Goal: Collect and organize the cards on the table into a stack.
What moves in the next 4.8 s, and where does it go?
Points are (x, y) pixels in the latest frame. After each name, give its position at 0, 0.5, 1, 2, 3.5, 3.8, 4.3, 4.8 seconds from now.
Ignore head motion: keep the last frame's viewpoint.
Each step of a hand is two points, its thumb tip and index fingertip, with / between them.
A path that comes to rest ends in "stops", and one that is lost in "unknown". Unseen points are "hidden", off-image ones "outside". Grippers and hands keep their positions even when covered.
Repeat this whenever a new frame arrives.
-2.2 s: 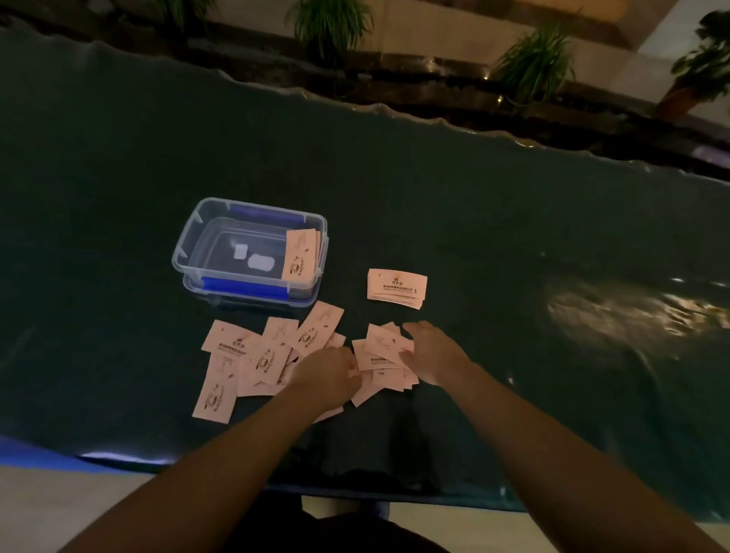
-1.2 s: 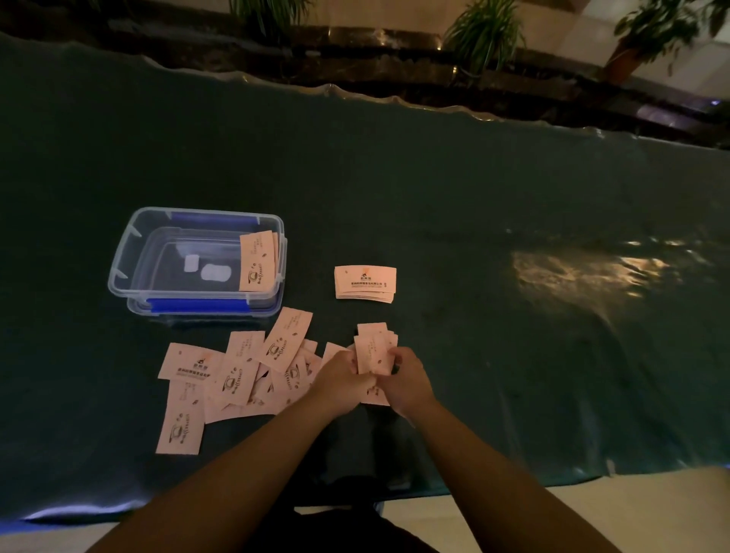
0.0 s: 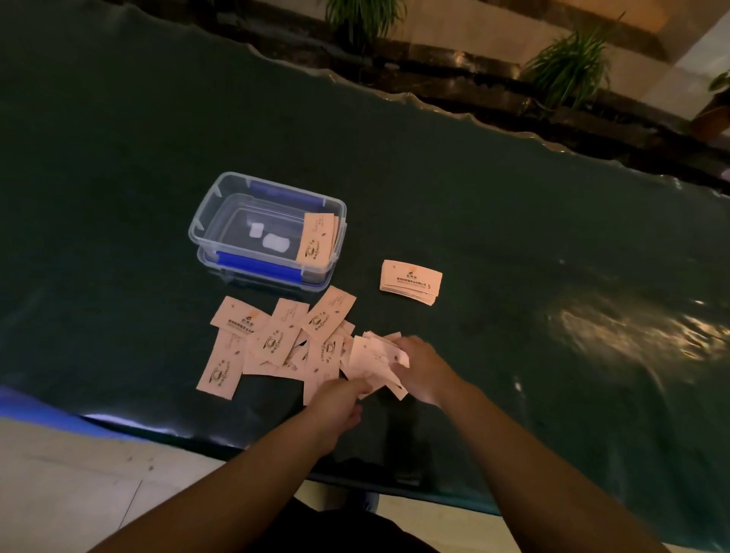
bunch of pink cards: (375, 360) (375, 366) (394, 372) (404, 379) (348, 349) (349, 354) (367, 331) (376, 322)
left hand: (370, 387)/(362, 388) (372, 386)/(368, 379) (381, 376)/(371, 364) (363, 375)/(312, 351) (317, 354)/(319, 322) (315, 326)/(311, 296) (341, 329)/(316, 307) (365, 368)/(364, 335)
right hand: (393, 361)/(388, 337) (396, 384)/(385, 334) (399, 399)/(399, 342) (404, 385)/(405, 367) (350, 365)/(352, 335) (351, 367)/(355, 346) (367, 331)/(366, 316) (377, 316)/(374, 307)

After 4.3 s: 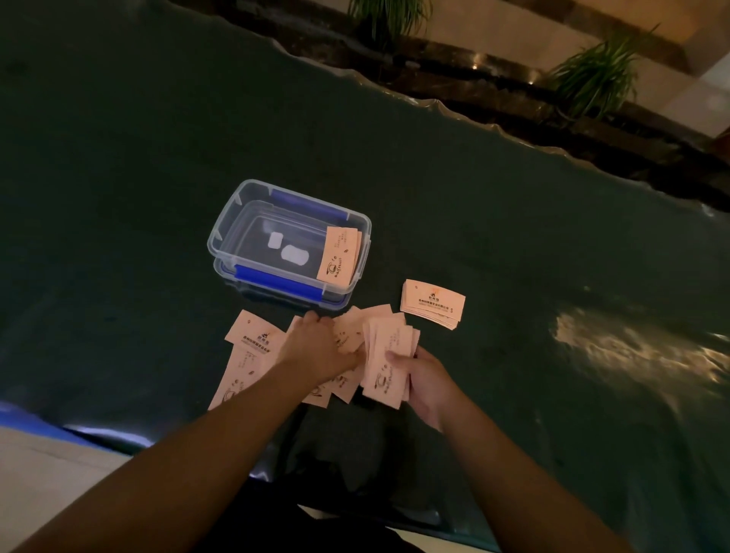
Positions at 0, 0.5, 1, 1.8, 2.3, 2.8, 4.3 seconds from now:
bunch of pink cards: (388, 359) (398, 350) (380, 336) (389, 361) (375, 354) (377, 371) (334, 351)
left hand: (360, 354)/(333, 327) (385, 399)/(384, 363) (360, 396)/(350, 356) (353, 394)/(349, 357) (349, 376)/(346, 343) (369, 386)/(364, 362) (301, 386)/(308, 365)
right hand: (388, 358)/(387, 342) (399, 343)/(395, 332) (375, 336)/(371, 314) (384, 359)/(386, 345) (380, 346)/(383, 340) (368, 371)/(381, 367) (322, 351)/(339, 335)

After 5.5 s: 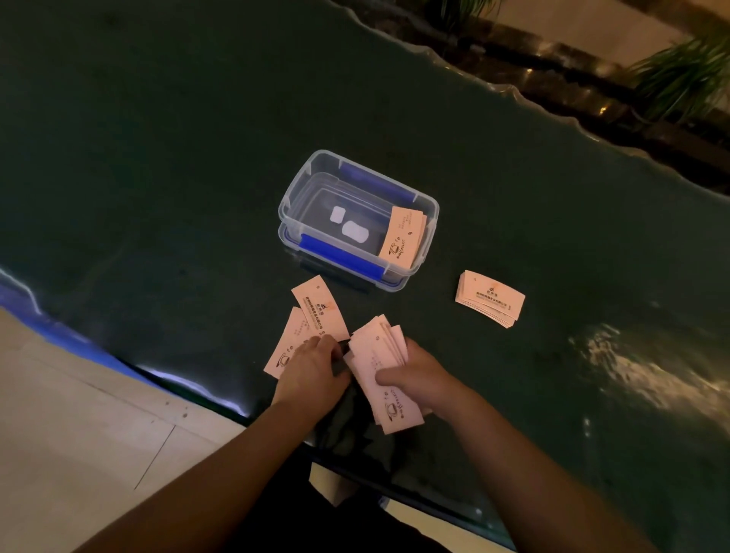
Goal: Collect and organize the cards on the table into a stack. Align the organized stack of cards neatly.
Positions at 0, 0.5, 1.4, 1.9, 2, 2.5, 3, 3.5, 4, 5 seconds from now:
bunch of pink cards: (384, 373) (359, 318) (323, 306) (302, 313) (294, 312) (360, 291) (503, 291) (510, 286) (496, 291) (493, 297)
left hand: (345, 362)/(338, 352) (317, 344)/(285, 312) (304, 276)/(305, 294) (301, 291)/(301, 295) (296, 292)/(303, 295) (358, 280)/(373, 270) (508, 291)/(483, 265) (518, 283)/(490, 283) (507, 284)/(445, 274) (512, 301)/(480, 284)
right hand: (378, 377)/(382, 348) (349, 317)/(356, 289) (304, 289)/(319, 276) (300, 293)/(318, 278) (296, 295)/(311, 276) (366, 288)/(373, 263) (548, 309)/(543, 307) (529, 278)/(540, 279) (514, 282)/(523, 289) (515, 308)/(502, 309)

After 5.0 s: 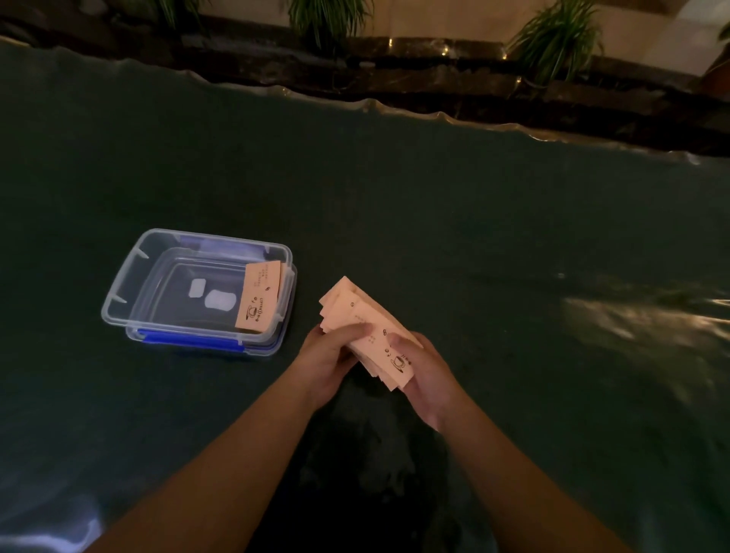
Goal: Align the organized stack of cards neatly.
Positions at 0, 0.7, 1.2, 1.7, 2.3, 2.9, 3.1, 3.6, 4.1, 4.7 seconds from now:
bunch of pink cards: (366, 333) (373, 352) (360, 368) (348, 365) (360, 366) (348, 356) (352, 349) (368, 356) (364, 363) (363, 364)
left hand: (374, 337)/(357, 321) (377, 389)/(374, 322) (368, 414)/(356, 321) (371, 415)/(338, 316) (373, 406)/(360, 336) (353, 398)/(349, 334) (354, 382)/(363, 344) (350, 392)/(344, 326) (351, 396)/(335, 322) (348, 396)/(336, 329)
right hand: (385, 342)/(389, 339) (364, 398)/(373, 335) (348, 416)/(378, 334) (345, 407)/(368, 322) (349, 414)/(371, 335) (351, 403)/(370, 346) (359, 397)/(380, 347) (378, 400)/(396, 329) (375, 397)/(402, 337) (378, 401)/(403, 333)

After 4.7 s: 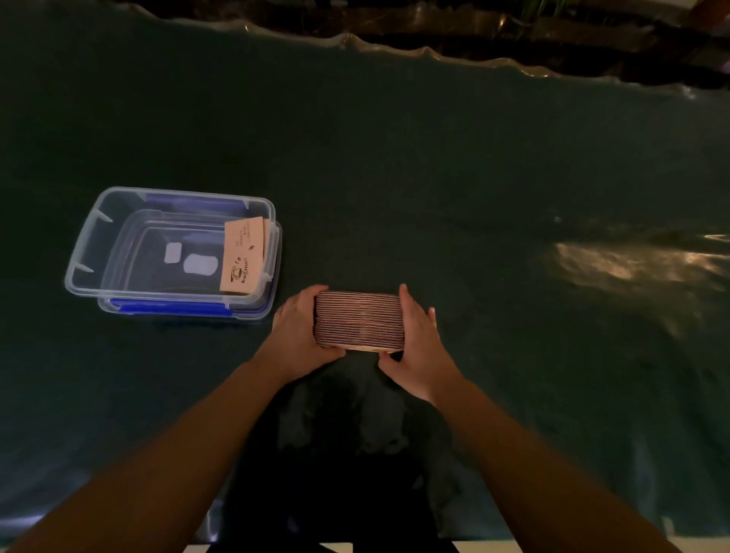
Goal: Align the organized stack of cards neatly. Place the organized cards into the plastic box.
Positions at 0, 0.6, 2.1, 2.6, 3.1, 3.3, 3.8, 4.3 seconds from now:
bunch of pink cards: (359, 320) (358, 325) (329, 284) (172, 224) (144, 214) (159, 234) (184, 248) (192, 247)
left hand: (346, 353)/(328, 287) (342, 360)/(328, 293) (297, 324)/(292, 248) (158, 236)/(169, 199) (138, 207)/(153, 202) (156, 220)/(167, 220) (180, 228)/(186, 236) (187, 242)/(197, 247)
right hand: (378, 357)/(399, 286) (376, 361)/(389, 299) (340, 340)/(357, 263) (168, 273)/(221, 236) (147, 222)/(157, 211) (164, 236)/(159, 232) (180, 245)/(187, 252) (190, 256)/(193, 263)

